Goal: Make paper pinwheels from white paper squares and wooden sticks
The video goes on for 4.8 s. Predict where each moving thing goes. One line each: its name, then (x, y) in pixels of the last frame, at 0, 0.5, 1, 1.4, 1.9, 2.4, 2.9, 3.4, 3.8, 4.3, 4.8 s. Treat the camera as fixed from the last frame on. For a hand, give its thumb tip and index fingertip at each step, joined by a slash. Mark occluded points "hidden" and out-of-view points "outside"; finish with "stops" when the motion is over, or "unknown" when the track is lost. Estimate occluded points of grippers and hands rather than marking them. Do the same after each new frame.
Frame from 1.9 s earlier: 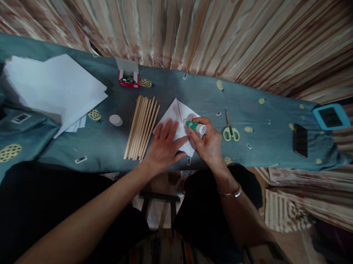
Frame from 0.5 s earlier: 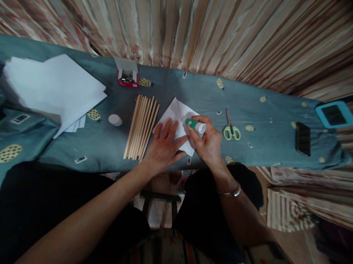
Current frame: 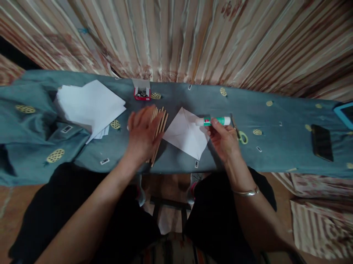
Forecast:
green and white glue stick: (214, 121) (204, 125) (187, 133) (187, 134) (184, 135) (153, 121) (136, 122) stops
white glue stick cap: (136, 126) (140, 124) (163, 132) (166, 135) (165, 136) (135, 127) (122, 132) stops
left hand: (164, 133)/(163, 116) (147, 129)/(145, 120) (170, 136)/(167, 127) (172, 139)/(169, 129) (174, 141)/(170, 130) (149, 129)/(144, 122) (129, 131)/(127, 124) (182, 152)/(185, 146) (186, 151)/(187, 147) stops
right hand: (211, 120)/(212, 121) (207, 123)/(204, 124) (195, 133)/(195, 130) (192, 133)/(191, 131) (188, 136)/(189, 134) (197, 130)/(194, 127) (206, 134)/(202, 129) (207, 139)/(199, 134) (206, 141)/(198, 136) (202, 151)/(198, 142) (197, 146)/(198, 145)

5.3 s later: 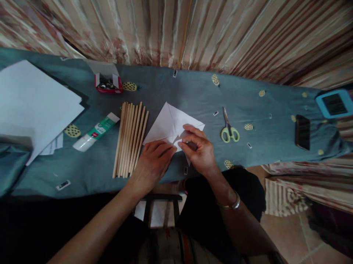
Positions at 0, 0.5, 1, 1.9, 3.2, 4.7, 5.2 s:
white paper pinwheel square: (174, 131) (174, 130) (174, 131) (174, 130) (174, 131) (201, 132) (182, 140)
left hand: (173, 156)/(177, 150) (172, 155)/(178, 149) (171, 155)/(177, 148) (171, 155)/(177, 148) (171, 154)/(176, 150) (195, 173)/(196, 144) (177, 166)/(186, 156)
right hand: (180, 143)/(180, 144) (180, 142)/(180, 142) (180, 142)/(179, 143) (181, 144)/(173, 136) (192, 131)/(192, 116) (231, 130)/(229, 124) (208, 145)/(208, 140)

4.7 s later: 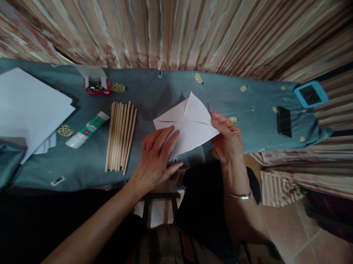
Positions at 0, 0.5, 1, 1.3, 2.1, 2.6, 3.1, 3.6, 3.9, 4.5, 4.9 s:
white paper pinwheel square: (184, 124) (169, 134) (168, 135) (170, 138) stops
left hand: (182, 162)/(178, 134) (166, 157)/(173, 147) (161, 156)/(165, 155) (155, 157)/(161, 155) (169, 166)/(177, 155) (170, 164)/(177, 154) (169, 166)/(181, 159) (172, 162)/(180, 154) stops
right hand: (211, 121)/(210, 116) (194, 137)/(194, 133) (195, 145)/(183, 140) (193, 155)/(179, 144) (182, 147)/(179, 150) (178, 146)/(178, 148) stops

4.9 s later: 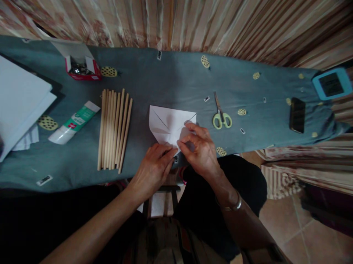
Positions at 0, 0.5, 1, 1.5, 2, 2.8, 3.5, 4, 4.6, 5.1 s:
white paper pinwheel square: (171, 133) (171, 133) (171, 133) (171, 133) (175, 134) (181, 130) (178, 130) (174, 132) (175, 131) (173, 133)
left hand: (172, 158)/(179, 151) (173, 158)/(178, 153) (172, 160)/(177, 154) (172, 159)/(179, 152) (164, 157)/(173, 150) (161, 154)/(171, 142) (168, 157)/(169, 159) (168, 153)/(170, 149) (170, 153)/(171, 153) (170, 157)/(169, 157)
right hand: (180, 141)/(180, 144) (181, 143)/(172, 136) (175, 145)/(169, 137) (190, 132)/(177, 122) (189, 118)/(188, 117) (206, 123)/(205, 122) (207, 128)/(201, 124) (190, 144)/(180, 139) (196, 141)/(186, 136) (189, 155)/(186, 154)

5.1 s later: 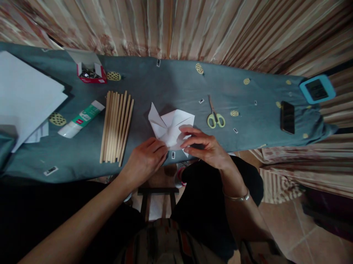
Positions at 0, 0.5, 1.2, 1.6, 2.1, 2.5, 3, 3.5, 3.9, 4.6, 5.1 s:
left hand: (167, 153)/(166, 153) (167, 152)/(170, 145) (167, 150)/(172, 146) (166, 149)/(171, 146) (166, 149)/(170, 146) (167, 148)/(171, 146) (166, 148)/(170, 146) (165, 152)/(170, 146) (162, 154)/(167, 148) (163, 152)/(166, 141) (145, 142)/(153, 131)
right hand: (184, 150)/(181, 149) (180, 138)/(180, 139) (177, 137)/(173, 134) (175, 140)/(168, 138) (175, 140)/(167, 139) (174, 139)/(167, 135) (173, 141)/(166, 132) (173, 142)/(165, 132) (171, 141)/(165, 132) (187, 122)/(180, 107) (188, 128)/(185, 118)

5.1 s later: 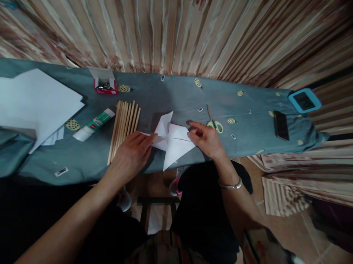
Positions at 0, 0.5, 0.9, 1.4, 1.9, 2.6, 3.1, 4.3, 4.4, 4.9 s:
white paper pinwheel square: (168, 138) (171, 133) (170, 134) (169, 133) stops
left hand: (150, 145)/(158, 136) (170, 162)/(174, 153) (168, 157)/(171, 148) (168, 154)/(169, 152) (167, 148)/(168, 148) (164, 146)/(168, 144) (163, 146)/(168, 144) (163, 145)/(168, 143) (163, 145)/(168, 143) (162, 149)/(166, 143)
right hand: (189, 134)/(187, 124) (185, 143)/(188, 137) (192, 142)/(190, 138) (194, 142)/(183, 133) (178, 142)/(175, 142) (175, 137)/(175, 137) (177, 137)/(172, 137) (175, 140)/(167, 134) stops

